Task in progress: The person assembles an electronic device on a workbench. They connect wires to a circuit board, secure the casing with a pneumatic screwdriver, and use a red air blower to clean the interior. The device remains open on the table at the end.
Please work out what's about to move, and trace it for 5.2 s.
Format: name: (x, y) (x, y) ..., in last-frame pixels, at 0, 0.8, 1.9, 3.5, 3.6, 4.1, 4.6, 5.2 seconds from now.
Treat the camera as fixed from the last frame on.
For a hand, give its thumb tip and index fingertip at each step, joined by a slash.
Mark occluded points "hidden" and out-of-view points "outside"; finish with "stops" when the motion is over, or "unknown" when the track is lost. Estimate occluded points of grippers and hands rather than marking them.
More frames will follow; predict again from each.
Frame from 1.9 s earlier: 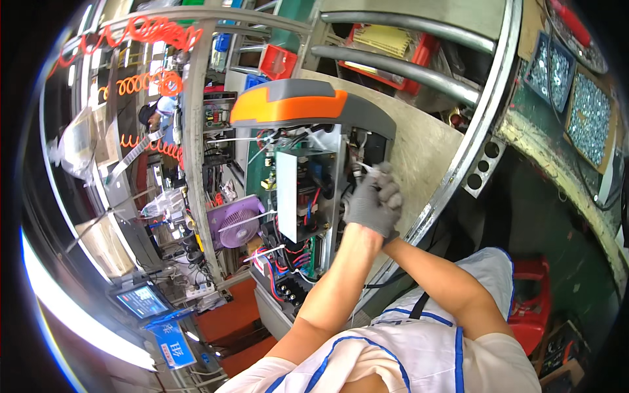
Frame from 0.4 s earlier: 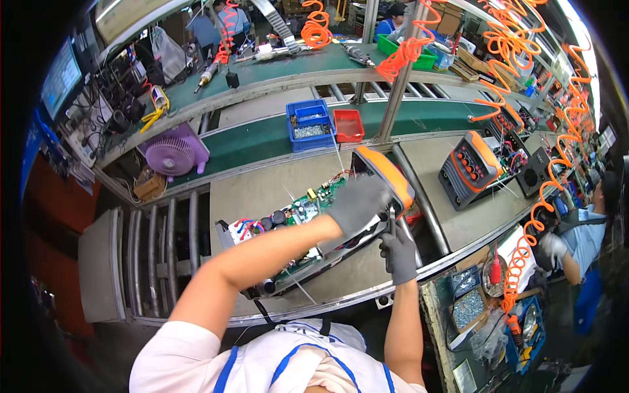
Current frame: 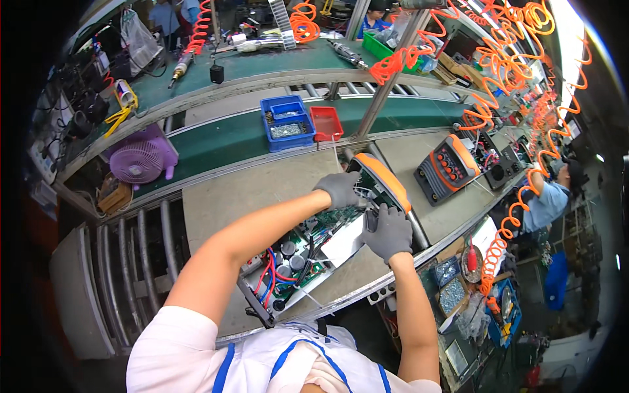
black-handled cutting pliers: (370, 216) (366, 209) (349, 193) (332, 281) (331, 282) (322, 279) (339, 316) (303, 307)
bunch of white cable tie offcuts: hidden (356, 178) (326, 158) (325, 254) (325, 252) (326, 239) (304, 301) (312, 267)
left hand: (361, 202)/(353, 182) (355, 180)/(348, 181) (329, 158)/(328, 162) (326, 259)/(325, 254) (325, 257)/(322, 252) (330, 247)/(323, 248) (299, 296)/(304, 288) (308, 274)/(307, 265)
right hand: (367, 233)/(386, 208) (367, 219)/(378, 196) (348, 204)/(364, 186) (334, 295)/(342, 267) (333, 295)/(341, 267) (321, 295)/(333, 271) (366, 312)/(344, 305) (300, 319)/(315, 289)

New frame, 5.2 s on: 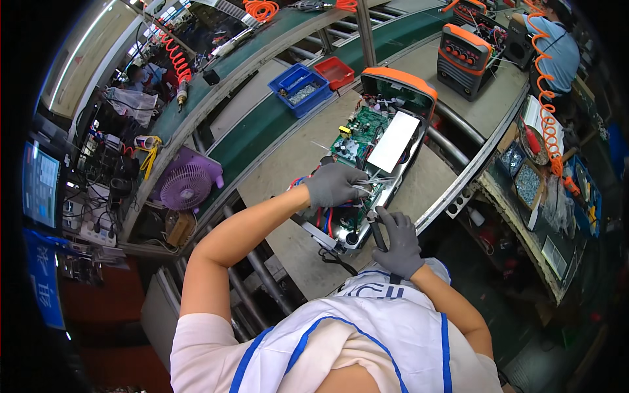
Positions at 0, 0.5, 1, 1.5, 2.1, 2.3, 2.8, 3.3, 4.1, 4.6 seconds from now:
open grey and orange welding machine: (364, 162) (364, 162) (375, 164) (376, 177) stops
black-handled cutting pliers: (376, 232) (404, 204) (422, 154) (391, 122) (355, 153) (356, 155) (348, 149) (333, 146) (490, 146) (511, 228)
bunch of white cable tie offcuts: (368, 185) (258, 147) (306, 211) (343, 153) (361, 163) (360, 162) (356, 164) (335, 172) hidden hidden
left hand: (366, 192)/(363, 186) (269, 151)/(275, 158) (311, 210)/(318, 216) (340, 158)/(339, 151) (364, 168)/(370, 172) (362, 168)/(368, 170) (357, 170)/(363, 173) (338, 173)/(346, 179) (298, 277)/(311, 272) (282, 265)/(283, 261)
right hand: (379, 247)/(381, 208) (396, 224)/(404, 191) (410, 169)/(420, 144) (406, 133)/(375, 105) (362, 144)/(350, 150) (363, 144)/(357, 151) (355, 141)/(345, 152) (339, 135)/(329, 142) (488, 156)/(478, 121) (527, 208)/(517, 211)

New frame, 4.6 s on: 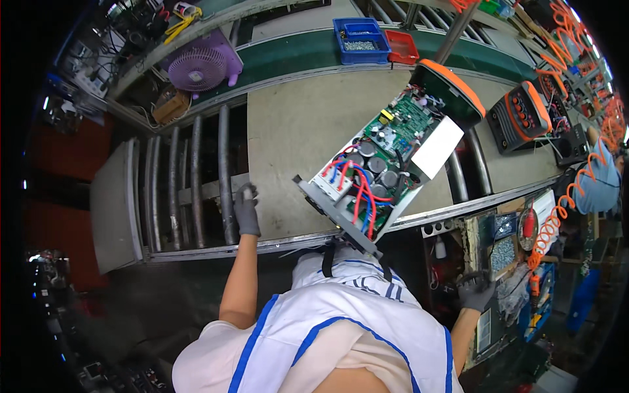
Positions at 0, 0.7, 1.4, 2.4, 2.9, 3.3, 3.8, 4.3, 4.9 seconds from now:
open grey and orange welding machine: (391, 157) (394, 155) (376, 153) (337, 104) (345, 109) (376, 123) (413, 131) (421, 145) (439, 143)
black-handled cutting pliers: (469, 280) (480, 324) hidden hidden hidden hidden hidden hidden hidden
left hand: (247, 188)/(250, 184) (353, 214)/(335, 211) (326, 194)/(304, 209) (253, 86)/(266, 95) (245, 83)/(262, 81) (310, 112)/(313, 145) (400, 174)/(390, 179) (342, 168)/(354, 162) (419, 244)/(426, 215)
right hand: (493, 274)/(482, 270) (478, 328)/(480, 329) (352, 241)/(349, 231) (303, 188)/(302, 182) (327, 196)/(326, 191) (357, 214)/(364, 211) (392, 225)/(402, 212) (402, 225)/(408, 208) (473, 220)/(475, 202)

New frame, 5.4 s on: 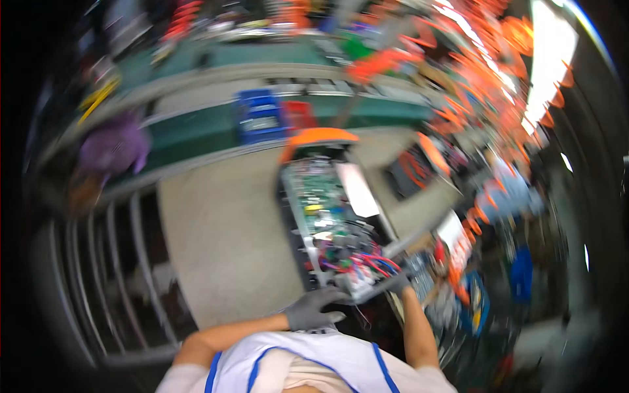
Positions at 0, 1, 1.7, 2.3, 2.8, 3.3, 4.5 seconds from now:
handful of small metal clips: hidden hidden hidden (424, 242) (315, 228) (314, 195) (275, 259)
left hand: (342, 319)/(348, 299) (343, 297)/(315, 301) (337, 301)/(307, 308) (327, 261)/(325, 266) (306, 213)/(321, 211) (312, 189)/(316, 195) (273, 248)/(277, 246)
right hand: (376, 278)/(375, 267) (419, 255)/(423, 251) (435, 252)/(433, 252) (427, 233)/(422, 233) (331, 216)/(328, 212) (321, 192)/(324, 195) (339, 155)/(335, 157)

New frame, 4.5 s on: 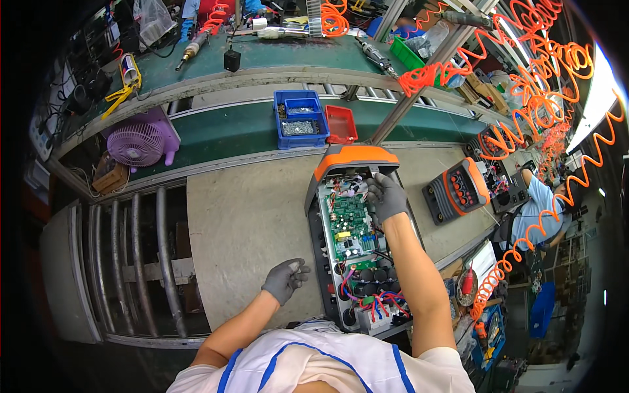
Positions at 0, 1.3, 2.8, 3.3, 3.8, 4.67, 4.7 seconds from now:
handful of small metal clips: (297, 275) (303, 252) hidden hidden hidden hidden hidden
left hand: (296, 264)/(302, 261) (304, 251)/(309, 250) (261, 263)/(262, 257) stops
right hand: (379, 174)/(375, 175) (308, 251)/(302, 239) (331, 207)/(332, 206) (331, 208)/(333, 205) (334, 211)/(334, 207) (330, 211)/(329, 205) (330, 210)/(329, 205)

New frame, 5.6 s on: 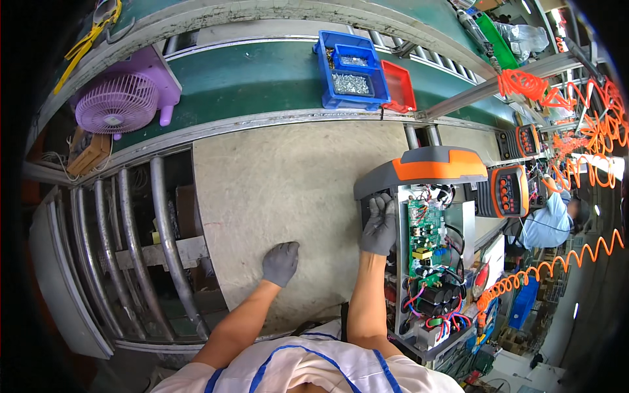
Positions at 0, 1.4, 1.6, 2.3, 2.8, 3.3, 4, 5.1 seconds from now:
open grey and orange welding machine: (425, 246) (425, 246) (425, 246) (425, 246) (425, 246) (425, 246) (425, 246) (394, 241)
left hand: (296, 251)/(296, 245) (296, 251)/(296, 245) (295, 252)/(296, 245) (296, 252)/(297, 246) (290, 242)/(291, 232) (237, 225)/(223, 196) (503, 223)/(508, 211) (468, 148)/(449, 133)
right hand: (394, 204)/(391, 196) (393, 204)/(393, 195) (392, 204)/(392, 196) (392, 200)/(388, 202) (387, 191)/(383, 186) (289, 184)/(285, 189) (509, 247)/(508, 242) (411, 187)/(410, 186)

